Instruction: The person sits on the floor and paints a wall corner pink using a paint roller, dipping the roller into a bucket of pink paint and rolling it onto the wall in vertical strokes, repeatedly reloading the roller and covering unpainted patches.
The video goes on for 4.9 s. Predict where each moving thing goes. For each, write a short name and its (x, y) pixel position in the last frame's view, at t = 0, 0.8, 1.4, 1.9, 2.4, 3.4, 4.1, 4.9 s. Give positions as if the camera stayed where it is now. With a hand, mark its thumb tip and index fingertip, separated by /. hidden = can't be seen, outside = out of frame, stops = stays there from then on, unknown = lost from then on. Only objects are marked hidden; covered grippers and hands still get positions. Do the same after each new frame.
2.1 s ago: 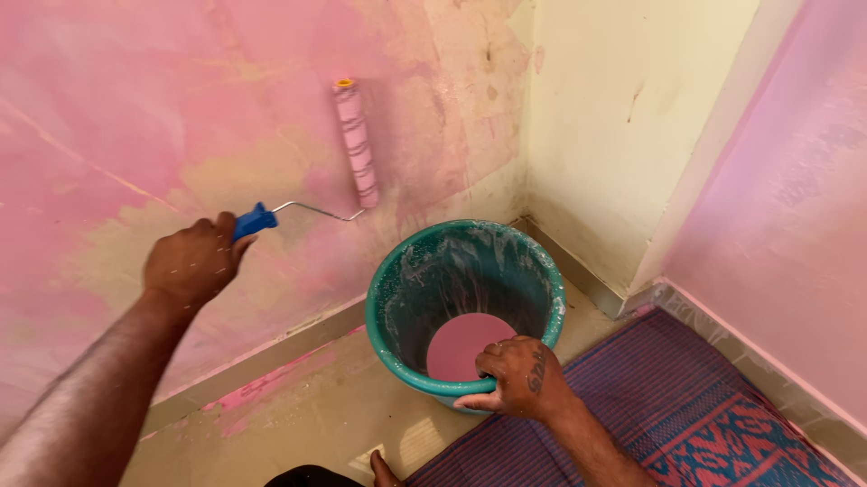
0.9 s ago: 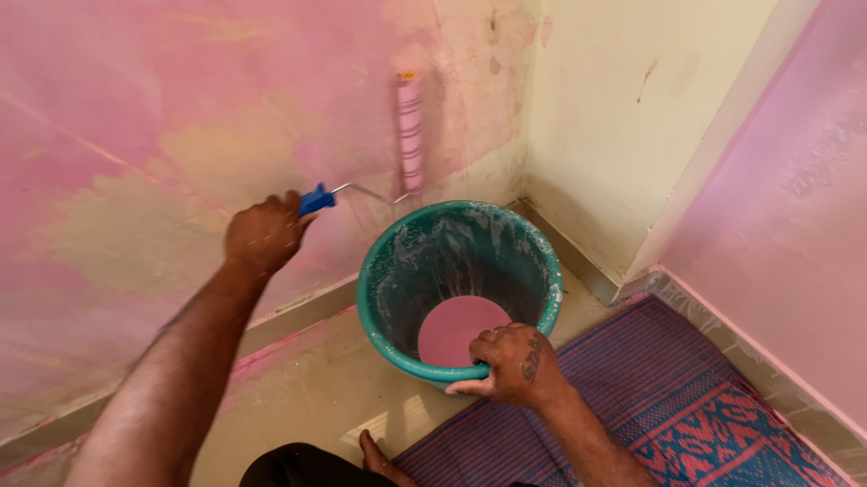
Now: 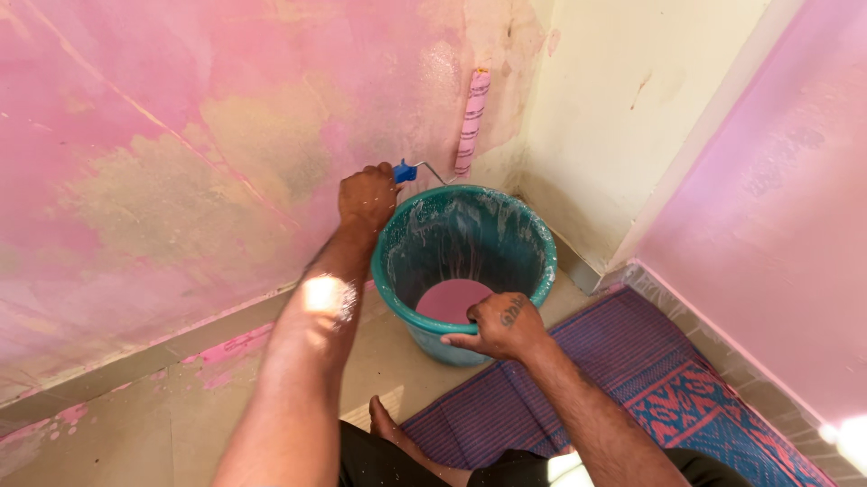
pink paint roller with blue handle: (471, 124) (485, 125) (366, 173) (487, 144) (510, 113) outside outside outside
left hand: (401, 185)/(379, 179) (409, 182)/(387, 172) (277, 248)/(253, 242) (412, 187)/(396, 178) (432, 171)/(413, 165) (193, 8)/(145, 2) outside (146, 102)/(102, 100)
right hand: (445, 344)/(481, 329) (467, 357)/(504, 345) (471, 358)/(508, 338) (480, 356)/(514, 334) (487, 359)/(521, 335) (489, 348)/(524, 323) (490, 346)/(519, 321) (488, 346)/(526, 326)

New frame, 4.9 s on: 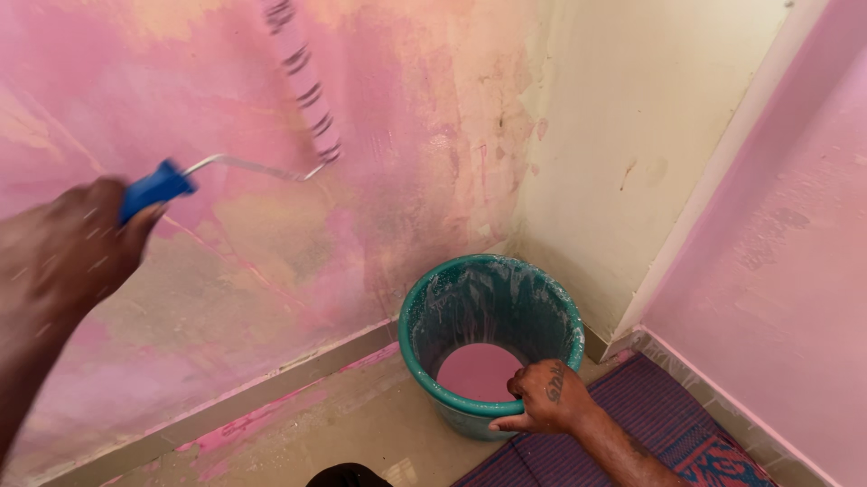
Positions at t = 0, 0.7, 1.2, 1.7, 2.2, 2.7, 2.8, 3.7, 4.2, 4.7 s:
pink paint roller with blue handle: (303, 81) (340, 135) (503, 93) (462, 110) (401, 138) (523, 127) (528, 124) (488, 27) (536, 20) (362, 5)
left hand: (156, 209)/(114, 209) (230, 245)/(197, 246) (425, 174)/(401, 165) (378, 197)/(352, 188) (295, 215)/(261, 209) (449, 192)/(427, 185) (453, 190)/(432, 182) (370, 38)/(328, 27) (435, 26)/(393, 19) (193, 44)/(140, 36)

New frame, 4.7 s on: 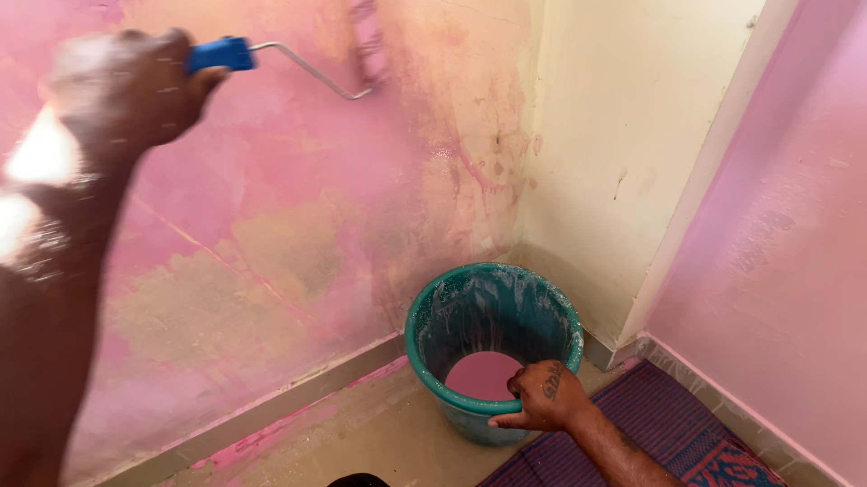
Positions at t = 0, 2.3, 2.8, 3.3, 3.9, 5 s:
pink paint roller with blue handle: (367, 38) (284, 118) (453, 144) (486, 143) (437, 161) (502, 153)
left hand: (219, 78)/(174, 72) (196, 105)/(143, 88) (356, 177)/(327, 164) (462, 274)/(448, 251) (430, 329)/(422, 294) (417, 321)/(417, 318)
right hand: (494, 426)/(530, 405) (491, 427)/(525, 404) (496, 431)/(525, 405) (492, 306)/(476, 314) (468, 285)/(467, 297) (501, 269)/(501, 273)

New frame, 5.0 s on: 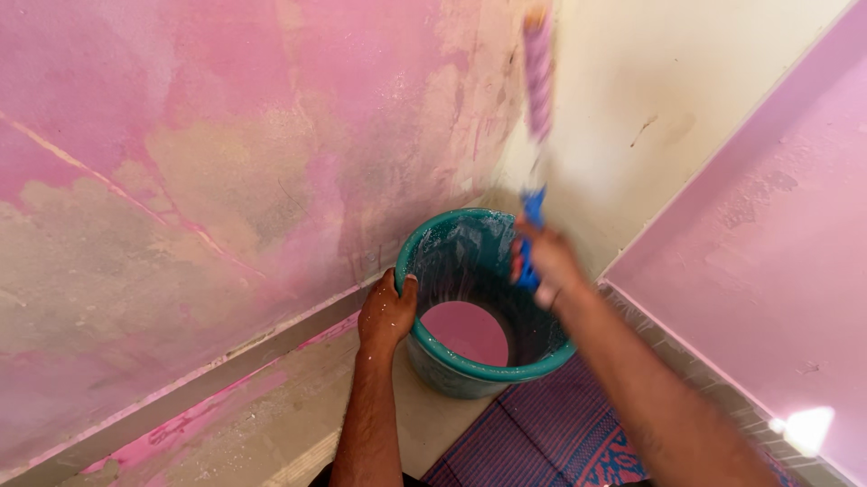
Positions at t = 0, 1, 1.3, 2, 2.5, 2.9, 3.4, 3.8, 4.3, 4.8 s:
pink paint roller with blue handle: (538, 77) (541, 49) (566, 16) (657, 38) (574, 29) (705, 77) (565, 55) (649, 90) (583, 96) (575, 97)
right hand: (519, 219)/(516, 224) (540, 129)/(538, 136) (637, 56)/(610, 72) (764, 129)/(712, 138) (663, 77)/(626, 86) (789, 222)/(733, 214) (704, 214)/(719, 179) (824, 154)/(846, 88) (687, 183)/(684, 142) (681, 179)/(681, 138)

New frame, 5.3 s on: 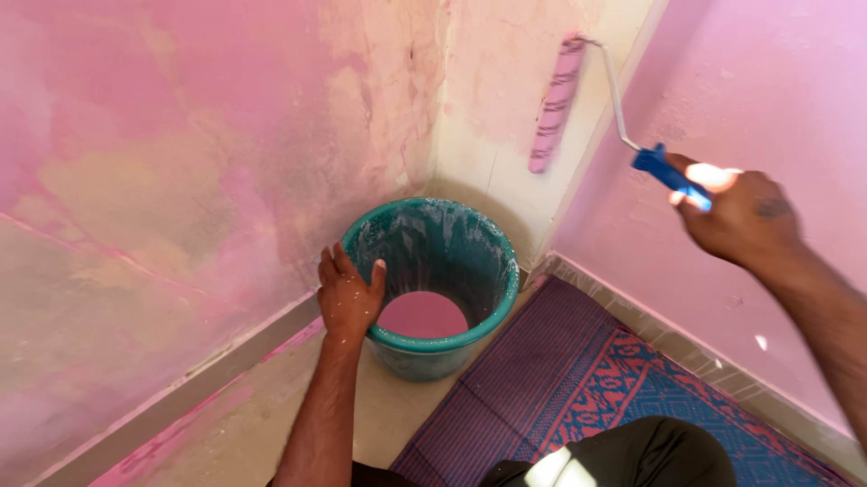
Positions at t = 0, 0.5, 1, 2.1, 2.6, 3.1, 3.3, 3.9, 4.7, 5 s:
pink paint roller with blue handle: (555, 104) (456, 65) (558, 99) (448, 52) (450, 16) outside (442, 8) (313, 30) (402, 33) (445, 35)
right hand: (678, 196)/(670, 163) (518, 145)/(515, 112) (690, 175)/(668, 139) (535, 97)/(531, 68) outside outside (542, 32)/outside (448, 109)/(428, 68) (517, 100)/(509, 66) (528, 103)/(524, 70)

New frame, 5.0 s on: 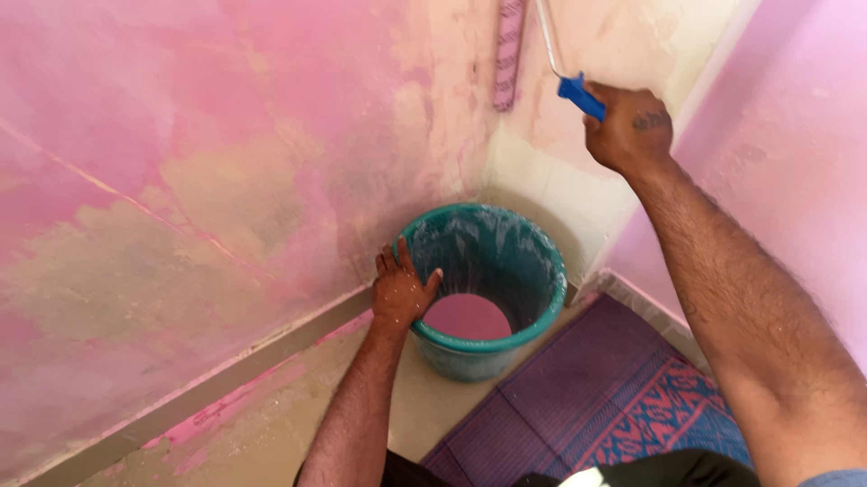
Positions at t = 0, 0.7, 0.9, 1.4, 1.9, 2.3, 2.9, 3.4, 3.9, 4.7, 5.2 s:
pink paint roller with blue handle: (508, 51) (369, 86) (353, 96) (513, 58) (534, 67) (641, 88) (531, 84) (498, 93) (434, 114) (507, 95) (492, 140)
left hand: (440, 272)/(395, 238) (439, 275)/(396, 238) (439, 275)/(395, 238) (441, 274)/(396, 239) (441, 274)/(397, 238) (441, 275)/(398, 239) (442, 277)/(404, 241) (442, 280)/(404, 241) (474, 254)/(440, 205) (466, 263)/(427, 215) (507, 312)/(477, 272)
right hand: (588, 118)/(587, 85) (499, 158)/(482, 122) (493, 160)/(478, 125) (596, 127)/(594, 94) (634, 107)/(632, 75) (810, 160)/(817, 114) (617, 162)/(621, 127) (569, 150)/(568, 117) (519, 185)/(513, 151) (569, 178)/(572, 144) (547, 206)/(548, 176)

